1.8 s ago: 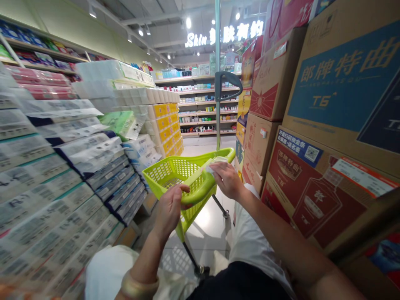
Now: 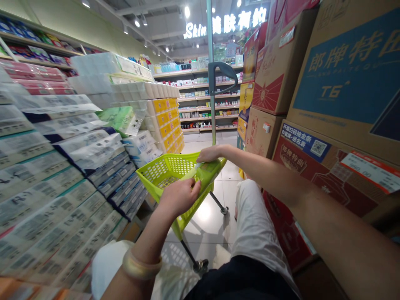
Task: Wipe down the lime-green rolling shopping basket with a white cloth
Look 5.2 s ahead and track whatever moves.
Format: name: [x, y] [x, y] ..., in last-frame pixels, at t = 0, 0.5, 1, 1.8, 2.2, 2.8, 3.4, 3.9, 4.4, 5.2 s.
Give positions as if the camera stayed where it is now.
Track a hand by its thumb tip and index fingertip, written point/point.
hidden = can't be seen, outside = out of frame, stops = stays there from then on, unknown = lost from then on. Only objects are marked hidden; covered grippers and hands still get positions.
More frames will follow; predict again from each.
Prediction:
white cloth: hidden [192, 174] [215, 158] [209, 163] [206, 166] [208, 161] [208, 158] [195, 172] [189, 179] [202, 164]
left hand: [200, 182]/[194, 192] [198, 182]/[195, 193] [200, 184]/[192, 196] [199, 185]/[189, 195] [199, 184]/[188, 195] [198, 184]/[188, 195] [197, 185]/[187, 195] [197, 188]/[187, 196] [195, 192]/[185, 201] [192, 196]/[180, 206]
right hand: [193, 160]/[196, 157] [199, 175]/[192, 176] [220, 161]/[213, 157] [227, 145]/[221, 144] [213, 166]/[205, 164] [213, 161]/[205, 160] [212, 159]/[204, 158] [197, 169]/[192, 171] [193, 176]/[186, 177] [203, 164]/[197, 165]

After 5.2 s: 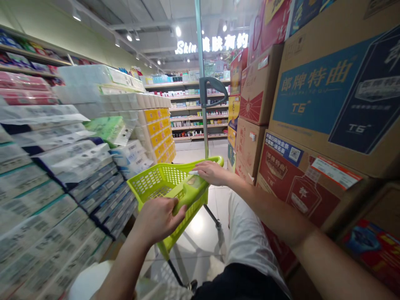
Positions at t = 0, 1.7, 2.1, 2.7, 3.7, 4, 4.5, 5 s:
lime-green rolling shopping basket: [174, 188] [174, 190] [174, 190] [174, 190] [180, 195] [178, 191] [182, 187] [182, 189]
white cloth: [194, 172] [196, 174] [193, 176] [188, 177] [208, 176] [194, 183] [204, 180] [207, 189]
left hand: [184, 205]/[173, 216] [182, 207]/[170, 217] [180, 208]/[170, 217] [179, 207]/[171, 219] [143, 202]/[151, 188] [166, 186]/[169, 176] [178, 176]/[179, 182] [176, 184]/[177, 187]

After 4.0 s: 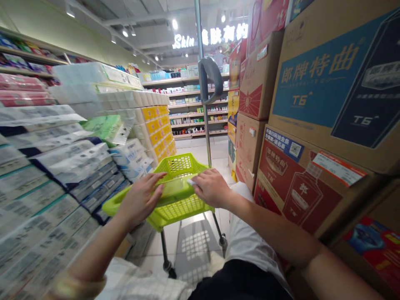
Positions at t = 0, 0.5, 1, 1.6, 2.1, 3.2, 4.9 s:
lime-green rolling shopping basket: [175, 190] [179, 186] [179, 188] [178, 190] [175, 191] [147, 203] [121, 235]
white cloth: [191, 182] [201, 178] [204, 187] [198, 161] [194, 162] [169, 158] hidden
left hand: [162, 185]/[166, 175] [175, 175]/[177, 180] [173, 183]/[175, 186] [170, 190]/[174, 192] [167, 194]/[172, 195] [157, 152]/[151, 128] [142, 149]/[124, 101]
right hand: [193, 186]/[194, 185] [205, 183]/[196, 180] [208, 191]/[199, 185] [192, 163]/[195, 149] [189, 160]/[193, 145] [155, 162]/[155, 149] unknown

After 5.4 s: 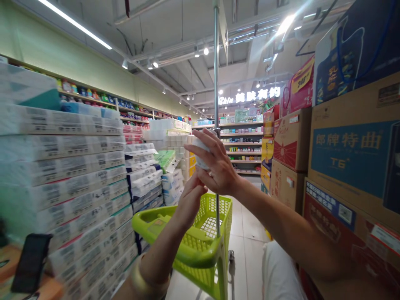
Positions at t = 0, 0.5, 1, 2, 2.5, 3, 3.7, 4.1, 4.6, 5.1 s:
lime-green rolling shopping basket: [201, 233] [201, 221] [207, 215] [202, 208] [201, 219] [201, 228] [201, 230] [200, 229] stops
white cloth: [201, 152] [213, 177] [208, 200] [209, 215] [201, 227] [193, 237] [195, 238] [198, 234] [192, 242] [187, 246]
left hand: [209, 188]/[212, 166] [200, 181]/[205, 160] [206, 191]/[203, 181] [201, 221]/[201, 219] [190, 232]/[190, 234] [183, 240]/[180, 239] [185, 241]/[182, 244] [189, 240]/[186, 243] [188, 236]/[186, 240] [189, 230]/[186, 229]
right hand: [199, 168]/[181, 151] [209, 185]/[219, 163] [203, 204]/[200, 196] [210, 219]/[206, 216] [203, 229]/[198, 227] [194, 241]/[192, 236] [188, 242]/[188, 228] [187, 242]/[185, 240] [202, 247]/[191, 237] [189, 251]/[184, 240]

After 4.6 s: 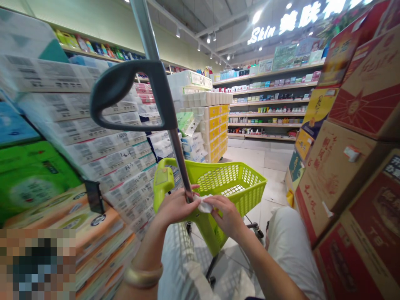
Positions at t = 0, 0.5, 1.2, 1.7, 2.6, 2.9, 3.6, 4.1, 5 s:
white cloth: [204, 206] [200, 208] hidden hidden [220, 194] [223, 198] [218, 196] [213, 196] [220, 196]
left hand: [200, 200]/[199, 202] [200, 196]/[199, 193] [201, 196]/[196, 204] [201, 195]/[196, 204] [200, 194]/[198, 193] [199, 194]/[197, 194] [199, 195]/[196, 194] [200, 194]/[196, 194] [198, 195]/[194, 202]
right hand: [215, 210]/[203, 202] [201, 212]/[197, 203] [200, 196]/[202, 206] [205, 197]/[204, 205] [207, 211]/[199, 201] [215, 205]/[209, 200] [205, 207]/[199, 204] [207, 199]/[205, 204] [217, 193]/[217, 203]

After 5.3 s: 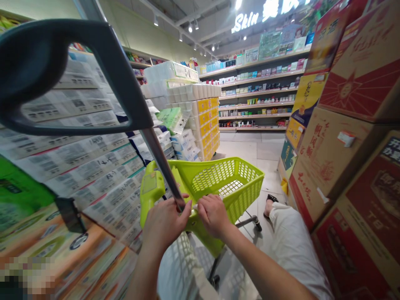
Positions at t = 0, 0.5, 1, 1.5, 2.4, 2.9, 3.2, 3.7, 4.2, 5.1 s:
white cloth: [218, 198] [220, 199] [220, 200] [215, 202] [222, 201] [220, 200] [232, 196] [230, 196] [222, 198] [227, 198]
left hand: [190, 201]/[188, 210] [189, 202]/[187, 209] [189, 201]/[188, 209] [188, 202]/[187, 210] [184, 202]/[183, 211] [183, 202]/[183, 211] [182, 202]/[183, 209] [182, 202]/[182, 210] [180, 202]/[180, 211] [180, 201]/[179, 206]
right hand: [199, 204]/[199, 212] [200, 206]/[197, 211] [205, 210]/[198, 207] [210, 213]/[203, 205] [222, 204]/[215, 202] [218, 208]/[211, 205] [223, 204]/[216, 203] [227, 204]/[220, 200] [220, 208]/[212, 202] [211, 200]/[207, 202]

